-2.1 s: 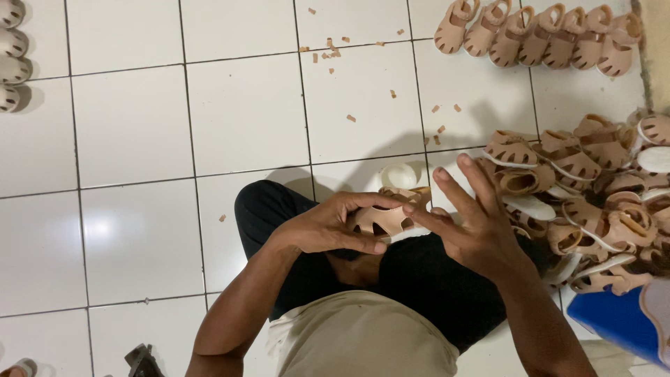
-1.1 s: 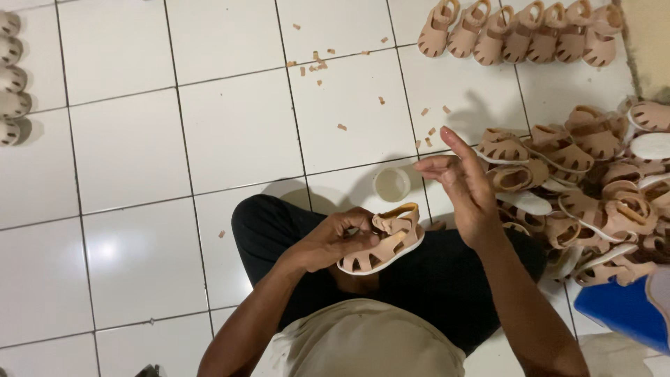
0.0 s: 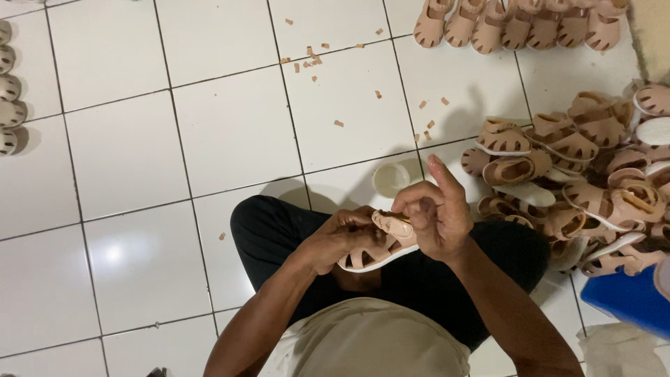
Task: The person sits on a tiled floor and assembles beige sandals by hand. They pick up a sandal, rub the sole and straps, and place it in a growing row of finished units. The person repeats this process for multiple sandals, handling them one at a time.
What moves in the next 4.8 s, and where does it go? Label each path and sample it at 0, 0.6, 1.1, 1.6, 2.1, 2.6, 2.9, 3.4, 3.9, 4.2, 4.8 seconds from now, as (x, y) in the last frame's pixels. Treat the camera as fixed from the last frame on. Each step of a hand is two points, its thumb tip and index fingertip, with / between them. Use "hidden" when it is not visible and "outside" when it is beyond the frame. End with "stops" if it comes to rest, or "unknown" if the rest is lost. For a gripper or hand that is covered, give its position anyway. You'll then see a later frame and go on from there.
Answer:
beige sandal with white sole: (381, 243) (381, 190) (341, 180) (333, 170) (364, 181) (373, 187) (372, 187) (362, 180) (382, 188) (390, 184) (373, 154)
left hand: (381, 240)/(380, 244) (341, 162)/(357, 155) (319, 156)/(328, 148) (297, 142)/(329, 128) (320, 152)/(349, 132) (337, 157)/(357, 140) (338, 157)/(358, 142) (323, 153)/(347, 140) (362, 199)/(351, 170) (380, 223)/(388, 201) (374, 180)/(359, 152)
right hand: (420, 204)/(438, 157) (464, 153)/(456, 114) (381, 187)/(391, 163) (387, 205)/(402, 200) (404, 231)/(390, 210) (397, 226)/(389, 213) (402, 228)/(388, 210) (404, 232)/(392, 213) (406, 171)/(420, 131) (412, 159)/(422, 126) (432, 148)/(454, 119)

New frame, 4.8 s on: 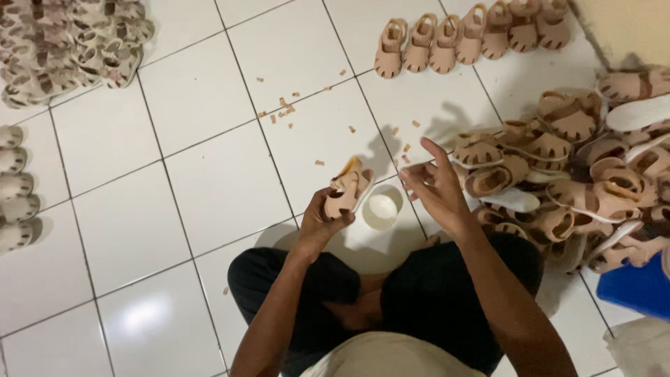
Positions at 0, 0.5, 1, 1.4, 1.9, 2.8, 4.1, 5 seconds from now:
beige sandal with white sole: (349, 191) (358, 75) (366, 68) stops
beige sandal with white sole: (477, 150) (477, 150) (482, 154) (451, 151) (365, 194) (328, 233) (357, 251) (356, 238)
left hand: (357, 213)/(340, 188) (363, 94)/(340, 71) (365, 82)/(341, 58) (356, 164)/(355, 153) (352, 196)/(343, 169) (332, 242)/(326, 219) (366, 267)/(364, 229) (358, 237)/(349, 198)
right hand: (402, 175)/(420, 143) (470, 213)/(501, 183) (475, 186)/(505, 146) (443, 178)/(492, 133) (381, 203)/(394, 165) (365, 229)/(377, 203) (409, 211)/(383, 203) (380, 231)/(397, 188)

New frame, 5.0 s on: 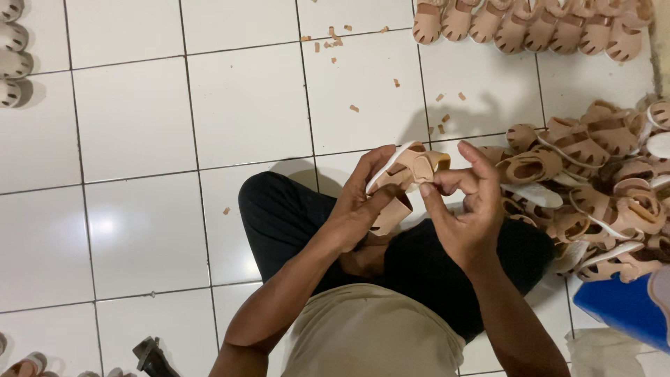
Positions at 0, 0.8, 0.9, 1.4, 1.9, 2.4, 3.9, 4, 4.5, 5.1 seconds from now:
beige sandal with white sole: (402, 186) (396, 166) (386, 153) (365, 122) (377, 120) (378, 124) (368, 130) (369, 131) (375, 137) (375, 140)
left hand: (399, 187)/(397, 147) (391, 195)/(370, 130) (378, 168)/(364, 121) (344, 102)/(349, 114) (366, 99)/(355, 110) (371, 106)/(353, 113) (353, 110)/(352, 119) (353, 113)/(350, 120) (367, 122)/(353, 127) (369, 130)/(353, 126)
right hand: (424, 187)/(461, 147) (415, 177)/(416, 147) (414, 171)/(425, 141) (389, 194)/(404, 189) (411, 185)/(401, 158) (398, 175)/(394, 151) (399, 192)/(404, 187) (400, 200)/(408, 191) (396, 184)/(391, 160) (401, 197)/(399, 175)

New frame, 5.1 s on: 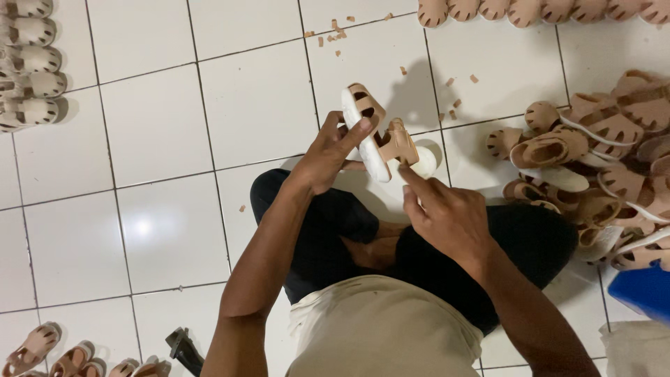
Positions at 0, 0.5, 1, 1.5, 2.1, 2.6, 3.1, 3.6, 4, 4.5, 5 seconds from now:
beige sandal with white sole: (377, 132) (393, 181) (397, 170) (391, 13) (394, 27) (403, 9) stops
beige sandal with white sole: (550, 149) (550, 149) (550, 149) (550, 149) (550, 149) (550, 149) (521, 153) (405, 171) (398, 177) (387, 170) (393, 171)
left hand: (369, 122)/(357, 119) (355, 150)/(377, 147) (388, 154)/(389, 148) (372, 163)/(365, 139) (374, 178)/(368, 157) (366, 162)/(371, 178) (413, 170)/(415, 152) (390, 146)/(426, 156) (379, 149)/(408, 154) (390, 207)/(393, 170) (381, 208)/(391, 166)
right hand: (407, 188)/(403, 166) (409, 185)/(426, 123) (420, 160)/(409, 114) (383, 95)/(408, 48) (380, 56)/(418, 4) (447, 120)/(481, 86) (504, 160)/(549, 122) (466, 142)/(502, 97) (436, 158)/(466, 101) (412, 172)/(420, 149) (413, 195)/(429, 192)

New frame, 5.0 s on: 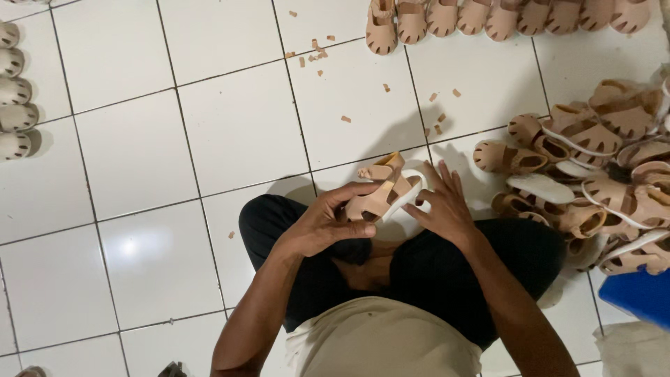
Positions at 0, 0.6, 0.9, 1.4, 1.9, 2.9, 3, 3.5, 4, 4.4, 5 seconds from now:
beige sandal with white sole: (384, 194) (395, 213) (396, 216) (398, 223) (399, 236) (366, 190) (366, 181) (351, 157) (364, 171) (370, 176) (373, 178)
left hand: (374, 232)/(382, 188) (391, 248)/(406, 202) (392, 253)/(410, 208) (391, 262)/(411, 219) (384, 268)/(388, 245) (346, 159)/(345, 150) (347, 154)/(344, 141) (319, 127)/(338, 115) (334, 143)/(346, 124) (348, 149)/(354, 128) (354, 152)/(356, 129)
right hand: (405, 209)/(420, 205) (437, 207)/(414, 201) (440, 203)/(418, 200) (442, 208)/(417, 205) (427, 213)/(419, 163) (397, 214)/(425, 165) (414, 186)/(428, 149) (397, 205)/(414, 202) (410, 219)/(394, 198) (404, 214)/(395, 201) (410, 215)/(397, 199)

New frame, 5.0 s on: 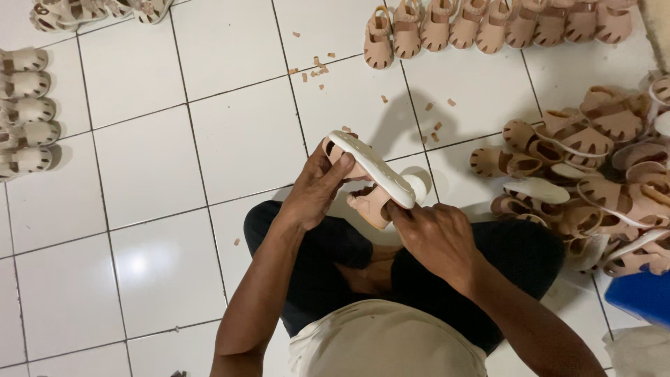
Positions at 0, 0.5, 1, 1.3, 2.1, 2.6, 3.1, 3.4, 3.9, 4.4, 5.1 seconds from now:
beige sandal with white sole: (368, 178) (370, 176) (378, 197) (390, 196) (353, 108) (347, 61) (359, 43) stops
beige sandal with white sole: (504, 163) (504, 163) (504, 163) (504, 163) (504, 163) (504, 163) (504, 163) (504, 171) (432, 166) (402, 192) (372, 206)
left hand: (351, 156)/(354, 136) (349, 153)/(353, 139) (362, 195)/(349, 159) (384, 231)/(390, 206) (371, 137)/(356, 108) (362, 95)/(328, 65) (362, 86)/(332, 52) (338, 139)/(320, 121) (411, 200)/(414, 160) (406, 217)/(407, 203) (378, 227)/(378, 193)
right hand: (408, 218)/(395, 202) (409, 216)/(397, 199) (402, 188)/(419, 147) (408, 178)/(426, 137) (466, 152)/(492, 128) (473, 204)/(501, 180) (507, 199)/(548, 158) (504, 197)/(514, 153) (447, 175)/(452, 127) (423, 182)/(434, 138) (398, 212)/(415, 209)

